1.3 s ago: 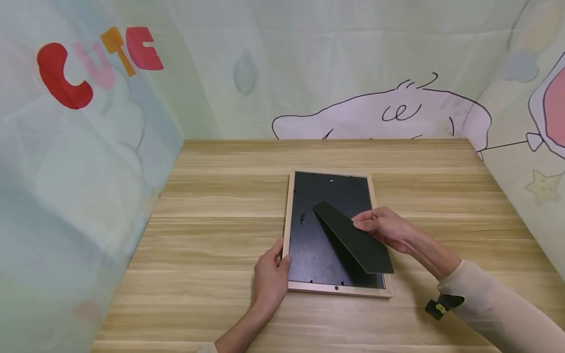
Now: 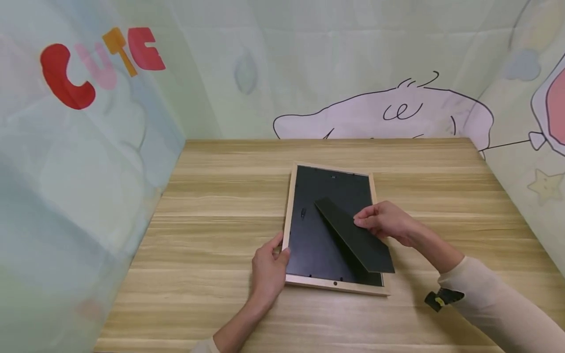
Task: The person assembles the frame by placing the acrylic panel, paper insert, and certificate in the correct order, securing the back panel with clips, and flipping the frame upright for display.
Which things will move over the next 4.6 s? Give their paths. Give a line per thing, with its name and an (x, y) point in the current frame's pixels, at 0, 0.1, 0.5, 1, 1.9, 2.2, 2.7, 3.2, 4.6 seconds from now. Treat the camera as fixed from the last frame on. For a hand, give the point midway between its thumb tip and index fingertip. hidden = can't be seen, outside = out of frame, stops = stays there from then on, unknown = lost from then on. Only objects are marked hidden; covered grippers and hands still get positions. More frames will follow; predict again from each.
wooden picture frame with black stand: (334, 227) (333, 225) (329, 217) (326, 205) (331, 180) (338, 178) (344, 180) (352, 182) (347, 191)
left hand: (276, 239) (275, 235) (273, 220) (272, 190) (293, 158) (301, 166) (310, 178) (311, 188) (262, 202)
right hand: (343, 223) (343, 221) (342, 218) (345, 205) (362, 207) (355, 220) (351, 227) (349, 230) (394, 193)

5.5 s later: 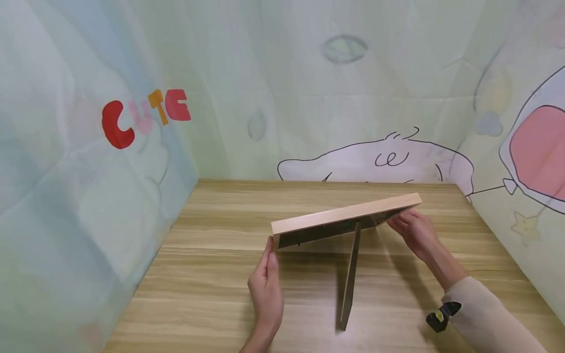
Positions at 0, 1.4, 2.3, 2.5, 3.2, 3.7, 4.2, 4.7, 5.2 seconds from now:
wooden picture frame with black stand: (343, 222) (341, 219) (334, 214) (334, 214) (327, 215) (319, 218) (312, 225) (307, 227) (307, 227)
left hand: (261, 244) (259, 224) (261, 189) (263, 183) (265, 168) (268, 157) (278, 154) (276, 157) (263, 187)
right hand: (383, 208) (388, 217) (392, 236) (389, 239) (375, 257) (360, 272) (333, 289) (331, 279) (350, 210)

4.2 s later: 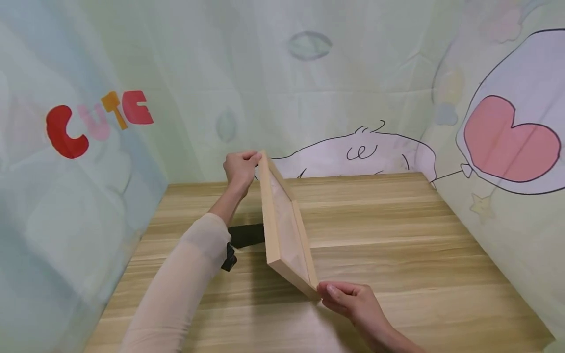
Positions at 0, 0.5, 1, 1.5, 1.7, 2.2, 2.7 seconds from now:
left hand: (250, 153) (248, 157) (234, 189) (253, 246) (256, 255) (253, 260) (249, 257)
right hand: (312, 285) (310, 275) (325, 205) (301, 174) (292, 173) (278, 175) (283, 180)

